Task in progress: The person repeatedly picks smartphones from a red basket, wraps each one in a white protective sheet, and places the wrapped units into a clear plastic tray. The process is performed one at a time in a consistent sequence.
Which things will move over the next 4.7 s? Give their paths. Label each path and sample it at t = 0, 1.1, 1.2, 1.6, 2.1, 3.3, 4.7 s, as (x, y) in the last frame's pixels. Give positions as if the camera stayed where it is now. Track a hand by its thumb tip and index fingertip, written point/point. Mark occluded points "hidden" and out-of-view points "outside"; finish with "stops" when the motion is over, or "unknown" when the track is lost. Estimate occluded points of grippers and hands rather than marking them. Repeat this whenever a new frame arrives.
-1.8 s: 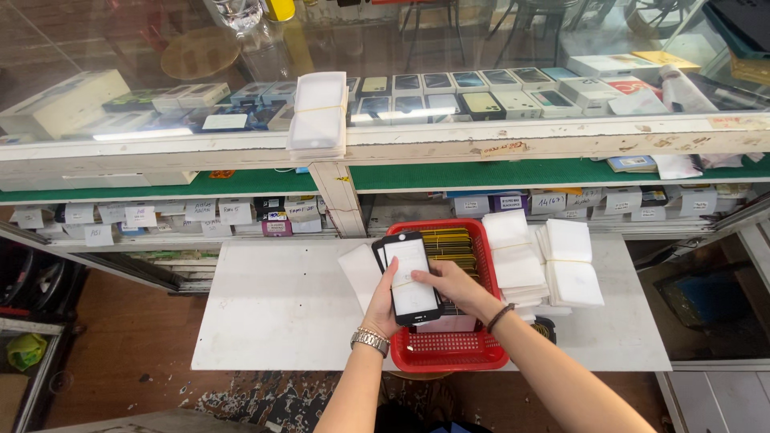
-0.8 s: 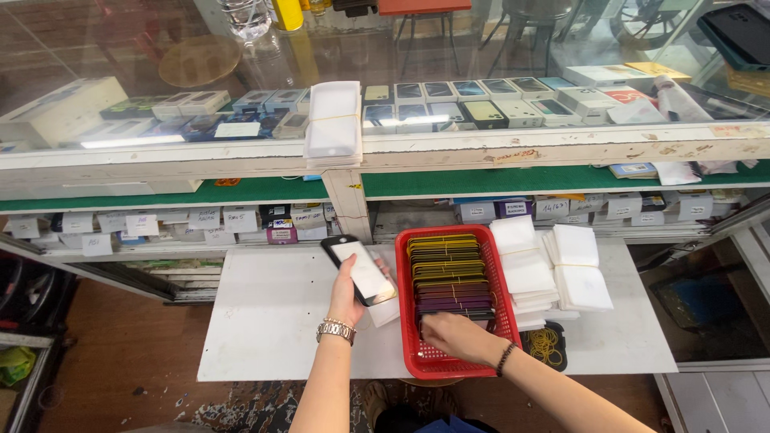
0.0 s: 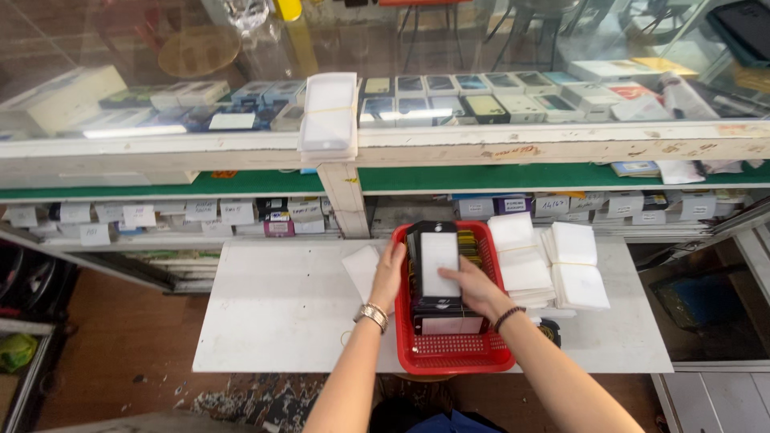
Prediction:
white sleeve: hidden hidden hidden hidden (370, 282) (418, 250) (380, 286)
left hand: (407, 237)/(398, 231) (417, 267)/(414, 264) (431, 268)/(427, 262) (400, 248)/(390, 243) (372, 275)/(354, 281) (410, 272)/(411, 274) (387, 263)/(388, 266)
right hand: (435, 268)/(432, 257) (439, 258)/(442, 251) (434, 269)/(432, 266) (456, 245)/(463, 232) (435, 258)/(451, 247) (427, 230)/(422, 225) (447, 267)/(464, 242)

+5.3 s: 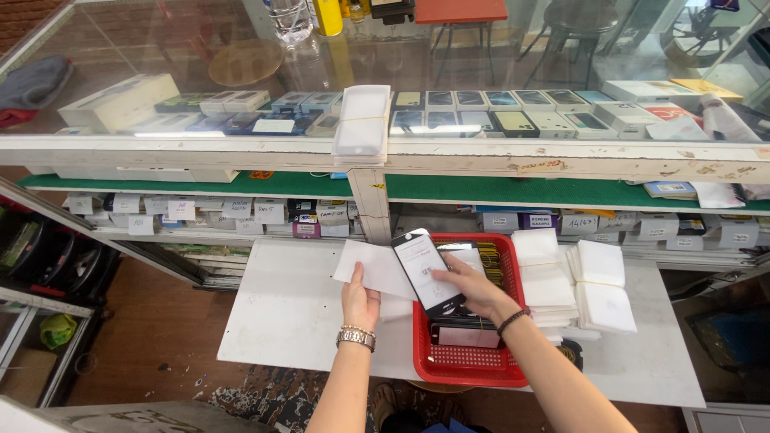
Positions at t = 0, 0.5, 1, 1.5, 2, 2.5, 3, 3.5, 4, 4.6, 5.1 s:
stack of white sleeves: (392, 306) (392, 306) (392, 306) (392, 306) (392, 306) (392, 306) (392, 306) (392, 306) (365, 251) (360, 237) (378, 286)
black-framed screen protector: (427, 273) (424, 270) (442, 252) (445, 258) (436, 266) (404, 291) (350, 298) (344, 301) stops
white sleeve: (375, 268) (408, 296) (391, 292) (394, 284) (391, 284) (384, 313) (350, 300) (344, 301) stops
left hand: (357, 257)/(361, 250) (402, 282)/(400, 259) (400, 281)/(400, 285) (399, 282)/(395, 282) (398, 282)/(393, 286) (400, 292)/(401, 295) (366, 260)/(355, 264) (367, 267)/(356, 255) (406, 286)/(383, 275) (372, 249)/(375, 245) (393, 267)/(381, 258)
right hand: (435, 272)/(437, 254) (431, 269)/(422, 251) (453, 251)/(446, 230) (454, 255)/(437, 232) (444, 265)/(425, 248) (408, 265)/(396, 244) (390, 249)/(393, 233) (426, 259)/(428, 251) (444, 270)/(445, 263) (400, 270)/(418, 246) (427, 261)/(440, 243)

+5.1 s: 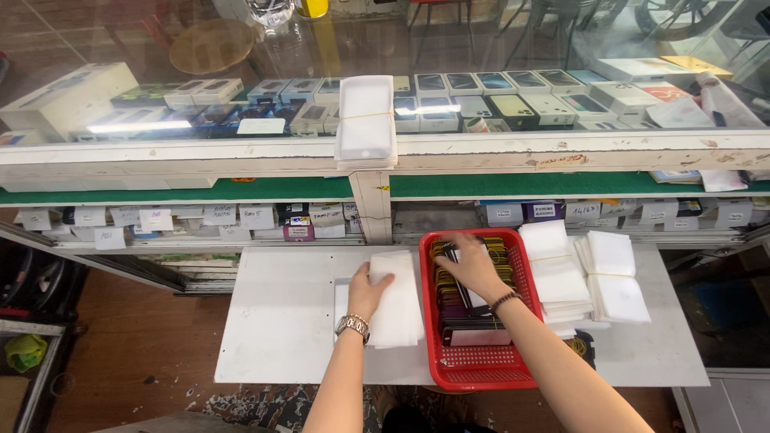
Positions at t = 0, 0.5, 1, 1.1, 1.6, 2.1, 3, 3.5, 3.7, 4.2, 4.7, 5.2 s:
stack of white sleeves: (395, 298) (405, 300) (408, 314) stops
black-framed screen protector: hidden (479, 278) (481, 259) (477, 241) (457, 218) (423, 263) (465, 252) (460, 278) (446, 248) (465, 207) (458, 211) (438, 218)
white sleeve: hidden (400, 299) (399, 291) (402, 289) (384, 260) (369, 272) (412, 300) (412, 313) (416, 291) (410, 287) (403, 288) (388, 290)
left hand: (399, 269)/(384, 259) (394, 275)/(372, 264) (394, 273)/(381, 271) (405, 272)/(396, 278) (366, 253)/(367, 245) (350, 283)/(349, 269) (408, 261)/(409, 262) (420, 263)/(423, 263) (410, 249)/(418, 249) (418, 259)/(417, 254) (407, 258)/(410, 255) (391, 257)/(397, 255)
right hand: (434, 260)/(446, 239) (469, 280)/(498, 254) (479, 251)/(481, 243) (482, 239)/(478, 229) (468, 225)/(459, 211) (435, 261)/(424, 255) (478, 247)/(467, 219) (470, 268)/(460, 250) (487, 227)/(464, 218) (504, 201)/(503, 187) (489, 201)/(490, 189) (461, 203)/(460, 190)

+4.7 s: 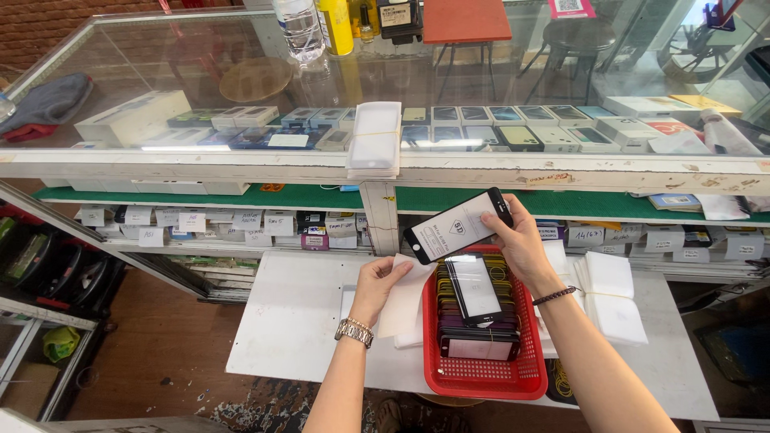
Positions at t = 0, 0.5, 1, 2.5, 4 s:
stack of white sleeves: (409, 333) (409, 333) (409, 333) (409, 333) (399, 273)
black-framed screen protector: (458, 226) (438, 231) (370, 285) (351, 315) (351, 315)
white sleeve: (404, 296) (388, 296) (358, 300) (351, 315) (351, 315)
left hand: (409, 266)/(411, 264) (394, 263)/(400, 264) (365, 259)/(371, 263) (442, 267)/(449, 266) (398, 278)/(390, 271)
right hand: (484, 216)/(486, 205) (458, 215)/(458, 204) (377, 249)/(380, 237) (468, 295)/(480, 245) (461, 279)/(469, 244)

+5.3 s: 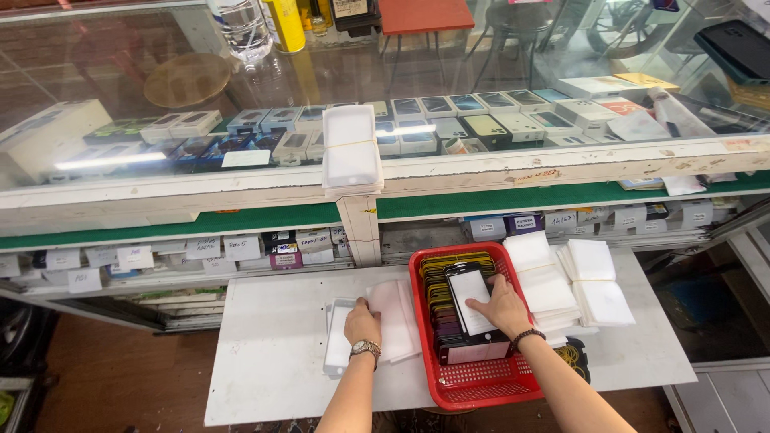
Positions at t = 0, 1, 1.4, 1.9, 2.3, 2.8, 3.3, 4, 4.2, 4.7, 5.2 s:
black-framed screen protector: (473, 301) (451, 240) (447, 233) (435, 237) (393, 255) (338, 325) (332, 332) stops
white sleeve: (390, 318) (399, 309) (428, 295) (413, 319) (378, 330) (338, 327) (332, 332) stops
black-framed screen protector: hidden hidden hidden hidden hidden hidden (473, 303) (473, 269) (433, 257) (430, 217) (421, 222)
white sleeve: hidden hidden hidden hidden hidden hidden hidden (379, 302) (393, 297) (404, 288) (401, 304)
left hand: (379, 308)/(368, 300) (392, 280)/(389, 285) (423, 290)/(408, 297) (403, 287)/(405, 286) (374, 282)/(380, 286) (336, 277)/(332, 284) (372, 291)/(356, 284) (376, 287)/(367, 286) (382, 273)/(384, 272) (406, 284)/(402, 280) (402, 287)/(401, 284)
right hand: (464, 300)/(492, 277) (453, 238)/(447, 228) (451, 230)/(444, 221) (437, 235)/(431, 227) (407, 222)/(411, 200) (388, 269)/(391, 253) (460, 298)/(492, 274) (473, 259)/(472, 250) (441, 252)/(435, 237) (445, 218)/(442, 204) (434, 224)/(430, 212)

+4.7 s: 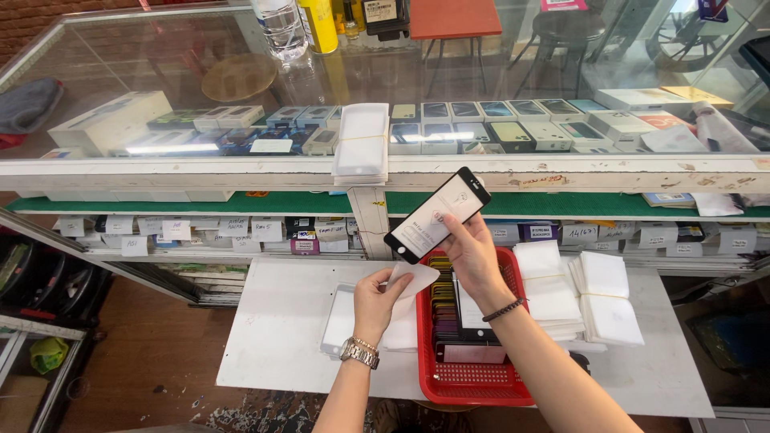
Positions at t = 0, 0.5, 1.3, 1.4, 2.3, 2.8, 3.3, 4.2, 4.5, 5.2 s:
black-framed screen protector: (438, 215) (428, 220) (412, 226) (413, 226) (427, 233) (396, 258) (379, 273) (341, 319) stops
white sleeve: (408, 283) (403, 297) (380, 314) (381, 316) (391, 311) (377, 328) (363, 317) (341, 319) stops
black-framed screen protector: hidden hidden hidden hidden hidden hidden hidden (482, 306) (491, 302) (449, 224)
white sleeve: hidden hidden hidden hidden hidden hidden hidden (406, 316) (404, 313) (402, 292)
left hand: (410, 278)/(407, 275) (404, 280)/(405, 277) (375, 277)/(383, 280) (375, 278)/(381, 281) (393, 277)/(395, 276) (381, 280)/(381, 279) (372, 282)/(374, 289) (407, 301)/(379, 286) (399, 302)/(387, 298) (406, 286)/(405, 282)
right hand: (451, 217)/(450, 203) (440, 222)/(438, 210) (418, 223)/(416, 211) (419, 222)/(417, 209) (434, 231)/(433, 221) (408, 236)/(411, 218) (391, 248)/(393, 232) (471, 306)/(506, 285) (485, 298)/(508, 286) (454, 227)/(452, 214)

